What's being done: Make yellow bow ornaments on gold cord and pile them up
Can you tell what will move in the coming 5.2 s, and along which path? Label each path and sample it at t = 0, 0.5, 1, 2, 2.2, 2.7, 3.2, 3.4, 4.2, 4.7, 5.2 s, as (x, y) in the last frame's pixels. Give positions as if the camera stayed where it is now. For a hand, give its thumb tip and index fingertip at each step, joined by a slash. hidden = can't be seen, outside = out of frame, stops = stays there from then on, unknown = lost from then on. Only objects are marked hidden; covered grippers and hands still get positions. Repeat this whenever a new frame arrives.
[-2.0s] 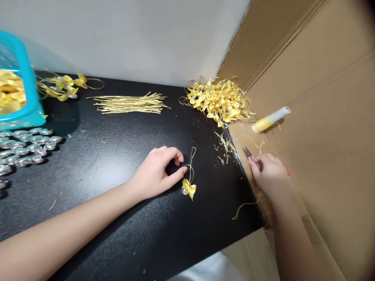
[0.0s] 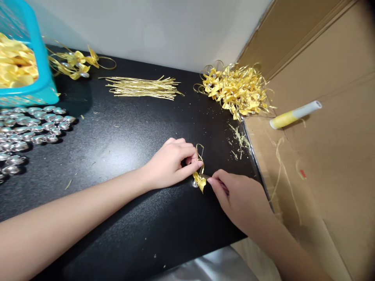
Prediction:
pink-handled cutter: (219, 184) (267, 151) (263, 152) (270, 157) stops
yellow bow ornament with gold loop: (199, 181) (199, 181) (178, 156) (158, 93) (156, 95) (154, 102) (159, 110) (161, 117) (157, 123) (159, 128) (147, 124)
short piece of gold cord: (201, 156) (200, 172) stops
left hand: (202, 164)/(191, 168) (201, 162)/(190, 168) (193, 134)/(180, 150) (151, 100)/(153, 129) (159, 111)/(159, 140) (145, 117)/(142, 135) (154, 120)/(144, 140) (153, 120)/(144, 140) (150, 127)/(135, 146) (152, 130)/(136, 149) (144, 112)/(135, 140)
right hand: (212, 179)/(216, 188) (259, 151)/(261, 152) (257, 149)/(257, 144) (171, 100)/(158, 104) (168, 109)/(154, 107) (161, 114)/(158, 112) (166, 115)/(172, 135) (173, 113)/(175, 131) (173, 119)/(176, 135) (175, 127)/(184, 140) (165, 127)/(167, 125)

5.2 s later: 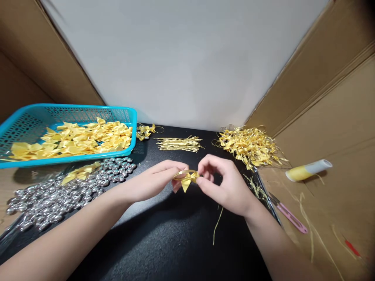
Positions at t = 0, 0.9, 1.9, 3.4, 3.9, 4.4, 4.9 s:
yellow bow ornament with gold loop: (188, 180) (190, 179) (189, 174) (212, 154) (242, 151) hidden hidden
left hand: (187, 171)/(180, 189) (186, 173)/(181, 185) (190, 178)/(178, 182) (187, 167)/(187, 162) (189, 167)/(187, 169) (188, 168)/(186, 171) (188, 169)/(186, 173)
right hand: (197, 182)/(199, 181) (202, 168)/(207, 174) (199, 172)/(195, 174) (219, 151)/(224, 150) (242, 140)/(247, 142) (229, 144)/(230, 147) (228, 151)/(231, 145)

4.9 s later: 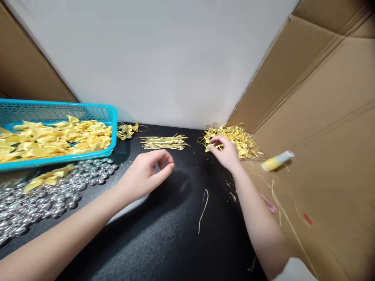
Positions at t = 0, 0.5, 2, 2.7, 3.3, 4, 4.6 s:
yellow bow ornament with gold loop: (210, 148) (203, 153) (177, 161) (182, 173) (209, 144) hidden hidden
left hand: (173, 165)/(171, 169) (178, 166)/(180, 160) (181, 163)/(179, 168) (178, 165)/(179, 176) (174, 164)/(174, 169) (175, 168)/(173, 171) (176, 169)/(174, 172)
right hand: (211, 147)/(214, 142) (201, 143)/(203, 144) (185, 157)/(186, 161) (186, 168)/(190, 168) (212, 143)/(208, 143) (215, 149)/(211, 145) (209, 147)/(208, 145)

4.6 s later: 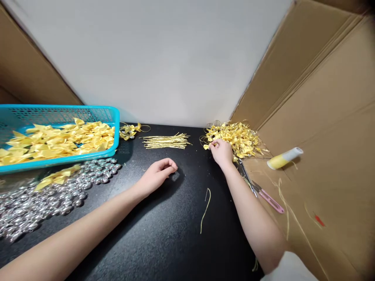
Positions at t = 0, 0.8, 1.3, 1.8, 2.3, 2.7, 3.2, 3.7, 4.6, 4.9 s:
yellow bow ornament with gold loop: (208, 146) (176, 160) (181, 162) (182, 161) (182, 162) (196, 156) (216, 148) hidden hidden hidden
left hand: (177, 168)/(175, 171) (176, 162)/(170, 166) (177, 162)/(172, 169) (180, 165)/(176, 169) (178, 164)/(174, 169) (174, 159)/(173, 165) (175, 165)/(173, 168) (178, 170)/(175, 174) stops
right hand: (211, 145)/(210, 144) (179, 152)/(182, 158) (182, 151)/(186, 159) (185, 149)/(190, 156) (187, 149)/(189, 152) (197, 144)/(200, 148) (224, 137)/(226, 136) (217, 147)/(218, 148) (225, 135)/(227, 133) (219, 139)/(221, 145)

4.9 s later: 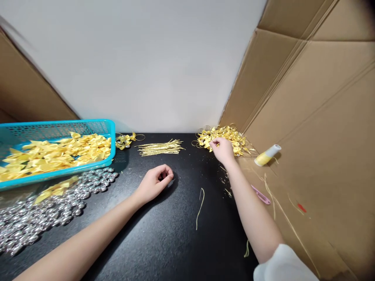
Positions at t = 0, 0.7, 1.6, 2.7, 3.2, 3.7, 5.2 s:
yellow bow ornament with gold loop: (213, 145) (178, 169) (169, 160) (166, 160) (172, 170) (170, 164) hidden
left hand: (174, 174)/(170, 179) (180, 175)/(176, 169) (168, 166)/(166, 170) (164, 166)/(162, 175) (172, 171)/(168, 182) (172, 165)/(172, 170) (178, 180)/(177, 179)
right hand: (209, 142)/(211, 147) (178, 148)/(180, 157) (170, 164)/(168, 177) (169, 168)/(170, 171) (171, 167)/(173, 170) (173, 161)/(170, 165) (200, 174)/(197, 169)

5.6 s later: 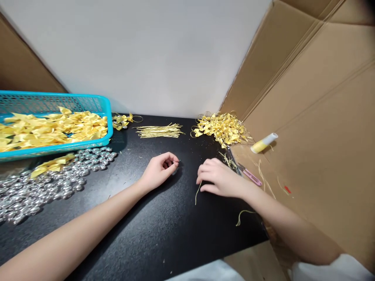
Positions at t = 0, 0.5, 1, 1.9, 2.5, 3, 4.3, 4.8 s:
short piece of gold cord: (197, 191) (187, 191) (178, 159) (180, 161) (181, 158) (180, 161) (180, 162) (177, 159)
left hand: (179, 163)/(178, 164) (183, 173)/(186, 170) (182, 157)/(182, 162) (177, 156)/(176, 158) (180, 164)/(181, 163) (178, 162)/(178, 165) (178, 162)/(179, 165) (174, 156)/(176, 157)
right hand: (198, 192)/(198, 188) (188, 189)/(192, 192) (180, 149)/(181, 155) (179, 162)/(178, 167) (182, 160)/(181, 166) (180, 162)/(177, 157) (181, 162)/(178, 159) (178, 163)/(177, 167)

